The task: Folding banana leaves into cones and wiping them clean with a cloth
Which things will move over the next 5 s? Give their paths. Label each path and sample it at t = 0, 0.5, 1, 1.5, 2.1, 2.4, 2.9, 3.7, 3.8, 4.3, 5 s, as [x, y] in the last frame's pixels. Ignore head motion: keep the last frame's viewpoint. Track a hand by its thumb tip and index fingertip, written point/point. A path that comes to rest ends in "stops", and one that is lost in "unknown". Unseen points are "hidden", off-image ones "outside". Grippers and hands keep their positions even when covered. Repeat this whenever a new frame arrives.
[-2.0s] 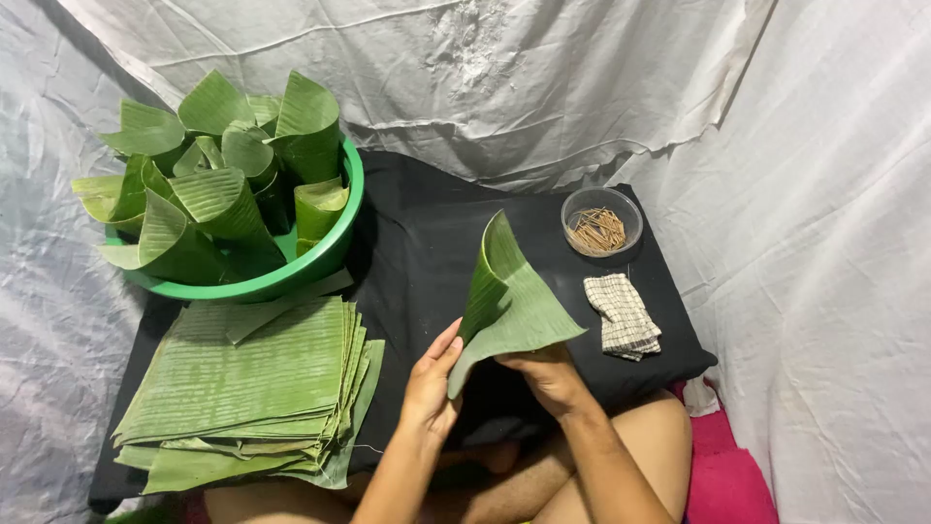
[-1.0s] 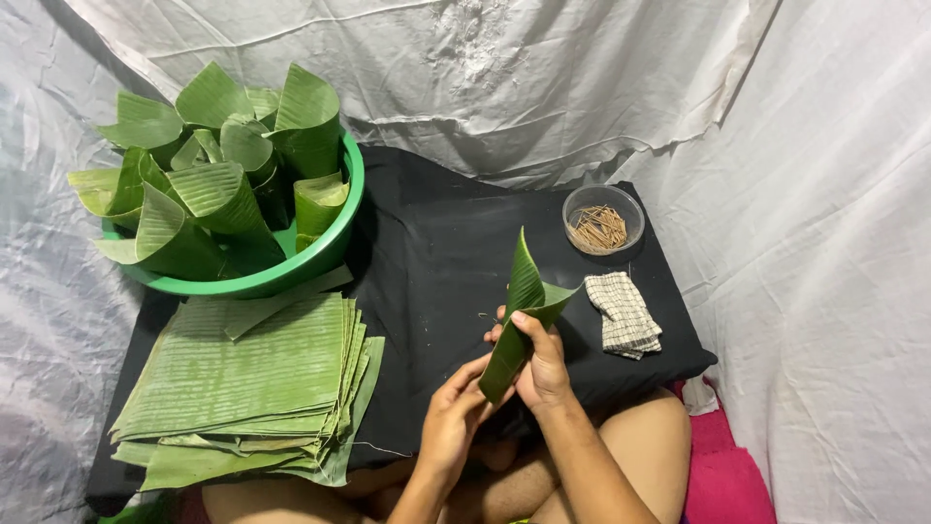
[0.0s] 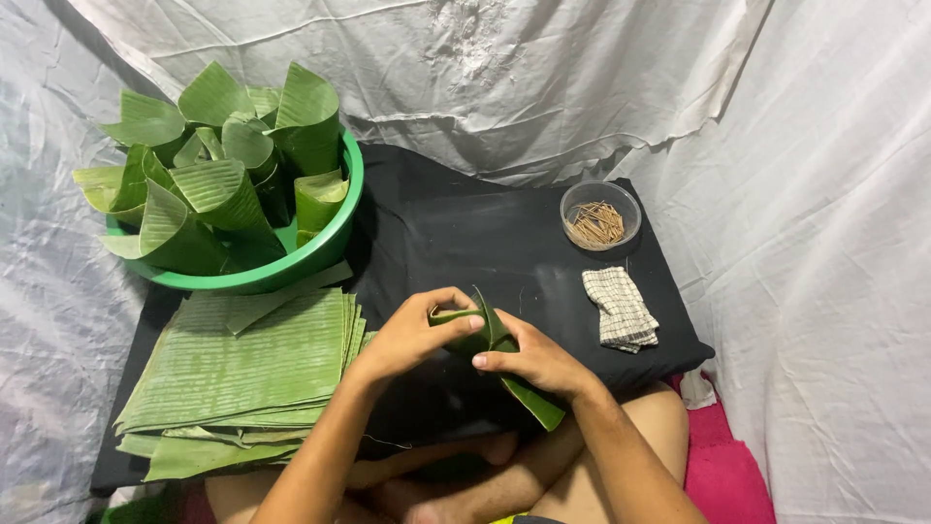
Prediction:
banana leaf: [499, 349] [494, 347] [477, 334] [475, 342] [466, 339] [470, 327] [471, 334] [465, 322] [462, 320] [454, 320] [469, 306]
left hand: [479, 326]/[478, 322] [480, 331]/[474, 321] [458, 302]/[462, 319] [473, 320]/[465, 327] [461, 323]/[455, 324] [473, 348]/[465, 344] [479, 347]/[470, 349] [461, 353]/[390, 322] [489, 370]/[442, 340] [494, 350]/[491, 351] [516, 317]/[499, 336]
right hand: [473, 361]/[470, 335] [472, 376]/[475, 330] [491, 349]/[487, 350] [480, 365]/[493, 373] [471, 388]/[476, 332] [476, 376]/[475, 348] [476, 390]/[479, 347] [485, 381]/[487, 328] [488, 375]/[488, 315] [499, 374]/[495, 308] [537, 340]/[536, 320]

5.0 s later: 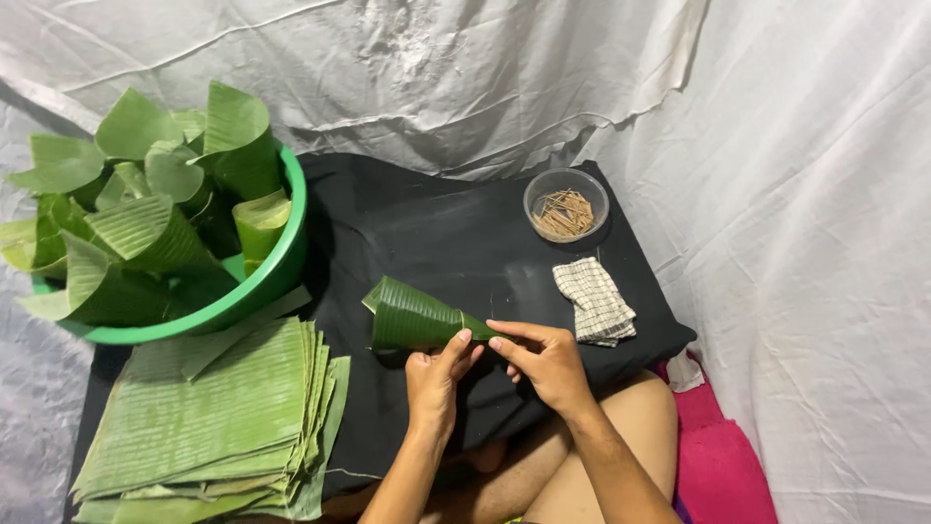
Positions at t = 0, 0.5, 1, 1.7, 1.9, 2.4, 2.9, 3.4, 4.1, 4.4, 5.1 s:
banana leaf: [422, 319] [473, 255] [487, 232] stops
left hand: [469, 326]/[456, 346] [521, 270]/[509, 275] [534, 246]/[524, 253] [532, 250]/[523, 254] [532, 252]/[522, 252] [533, 253]/[522, 253] [532, 252]/[524, 254] [532, 251]/[522, 252] stops
right hand: [496, 346]/[494, 324] [561, 274]/[560, 267] [555, 226]/[558, 234] [570, 221]/[569, 232] [571, 214]/[568, 224] [551, 214]/[551, 216] [545, 223]/[546, 219] [557, 202]/[555, 205] [566, 210]/[561, 203] [572, 224]/[568, 226] [548, 227]/[552, 230]

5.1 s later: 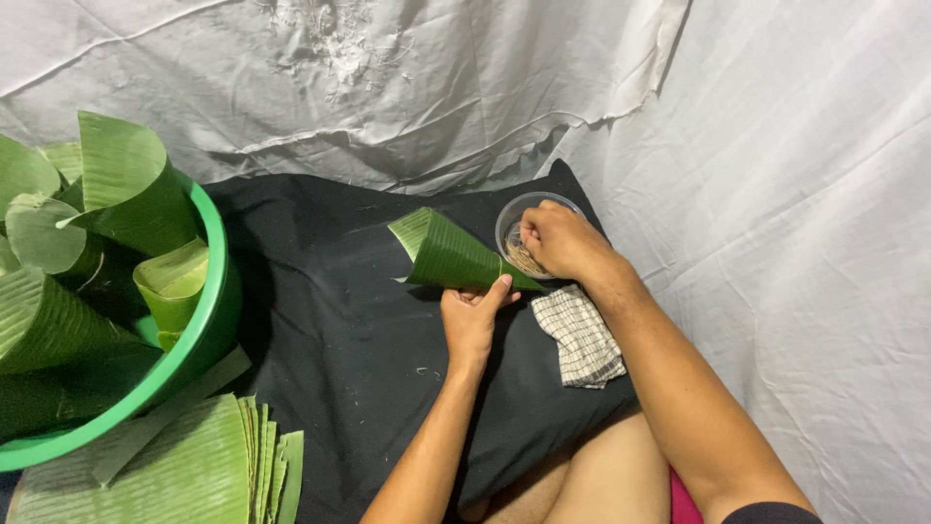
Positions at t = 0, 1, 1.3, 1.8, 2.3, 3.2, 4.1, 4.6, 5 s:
banana leaf: [454, 255] [452, 258] [454, 258] [457, 261] [457, 260] [460, 255] [466, 243] [412, 281] [401, 323]
left hand: [507, 280]/[493, 270] [507, 281]/[490, 267] [513, 282]/[497, 270] [518, 284]/[497, 269] [517, 281]/[500, 269] [513, 285]/[499, 278] [491, 285]/[501, 282] [448, 327]/[459, 313] [408, 377]/[429, 346]
right hand: [529, 240]/[534, 243] [536, 284]/[531, 279] [537, 284]/[531, 280] [537, 286]/[535, 281] [533, 289]/[528, 286] [533, 288]/[527, 281] [516, 304]/[526, 280] [465, 366]/[481, 344] [473, 370]/[462, 357]

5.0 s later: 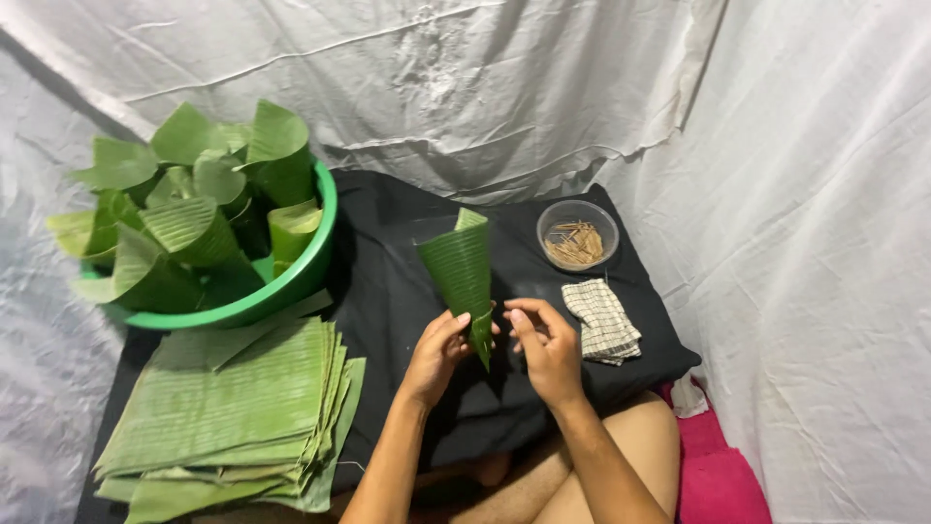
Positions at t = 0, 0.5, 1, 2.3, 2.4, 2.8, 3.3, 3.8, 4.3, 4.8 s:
banana leaf: [464, 278] [479, 292] [473, 282] [456, 281] stops
left hand: [465, 316]/[481, 302] [471, 326]/[467, 314] [469, 321]/[443, 285] [461, 317]/[448, 301] [460, 314]/[451, 297] [447, 314]/[445, 299] [461, 313]/[448, 295] [459, 314]/[443, 291] stops
right hand: [515, 313]/[507, 305] [479, 313]/[489, 287] [487, 297]/[491, 284] [481, 301]/[477, 289] [480, 302]/[479, 290] [475, 307]/[477, 291] [479, 305]/[476, 295] [476, 306]/[474, 298] [471, 310]/[474, 297] [468, 312]/[474, 297]

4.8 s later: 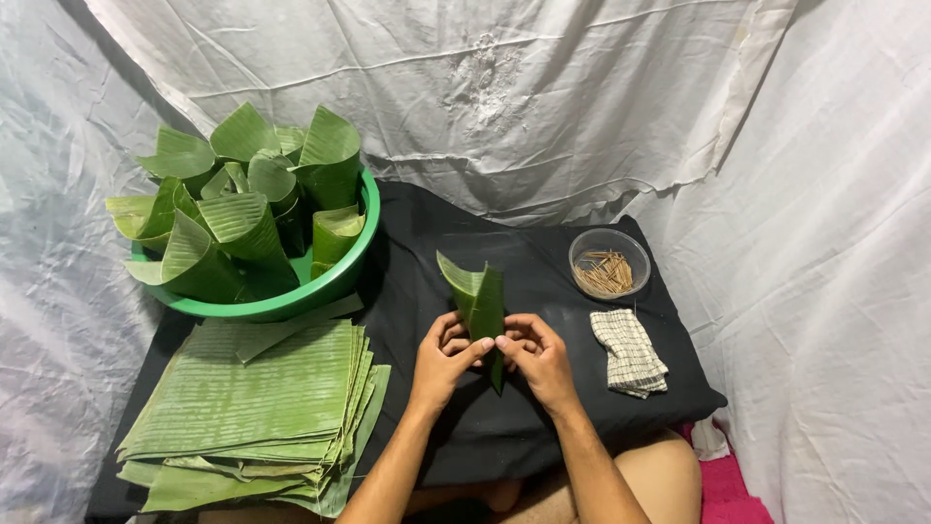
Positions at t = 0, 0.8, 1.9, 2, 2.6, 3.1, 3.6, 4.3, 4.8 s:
banana leaf: [482, 309] [485, 308] [490, 324] [491, 328] [485, 281] [475, 297] [497, 300] [523, 312] [511, 312]
left hand: [492, 344]/[469, 315] [490, 341]/[480, 319] [487, 346]/[472, 314] [486, 344]/[472, 314] [490, 338]/[469, 310] [485, 336]/[473, 315] [483, 341]/[485, 323] [488, 347]/[479, 322] [469, 330]/[465, 314]
right hand: [497, 340]/[503, 324] [507, 336]/[506, 324] [505, 339]/[503, 325] [508, 340]/[504, 327] [506, 337]/[504, 321] [501, 339]/[500, 319] [517, 324]/[526, 303] [530, 325]/[542, 304] [543, 323]/[567, 293]

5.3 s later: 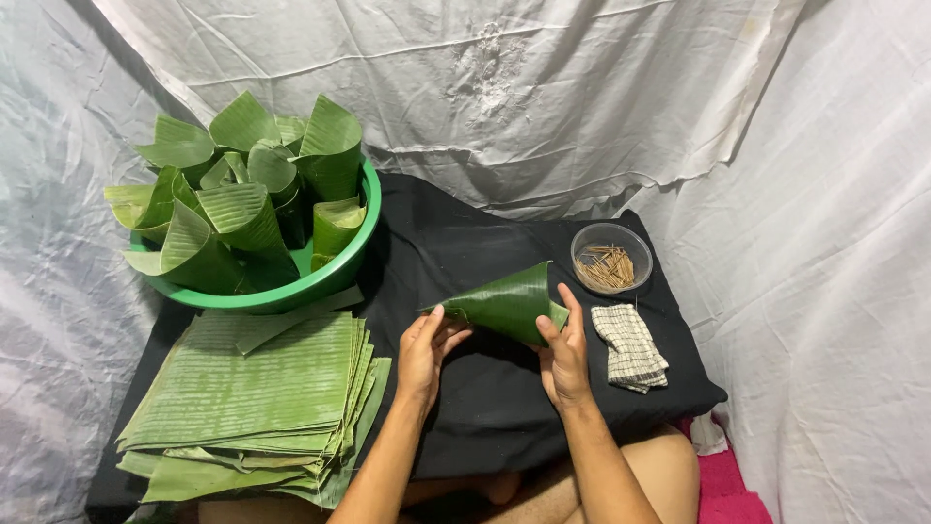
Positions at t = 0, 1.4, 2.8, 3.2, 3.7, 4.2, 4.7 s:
left hand: [440, 308]/[453, 316] [427, 309]/[434, 295] [450, 309]/[436, 290] [454, 312]/[445, 298] [444, 306]/[444, 302] [450, 310]/[448, 309] [458, 312]/[450, 309]
right hand: [541, 318]/[567, 285] [561, 319]/[527, 308] [510, 334]/[516, 322] [504, 333]/[513, 328] [509, 332]/[532, 297] [509, 338]/[517, 323] [506, 338]/[515, 318]

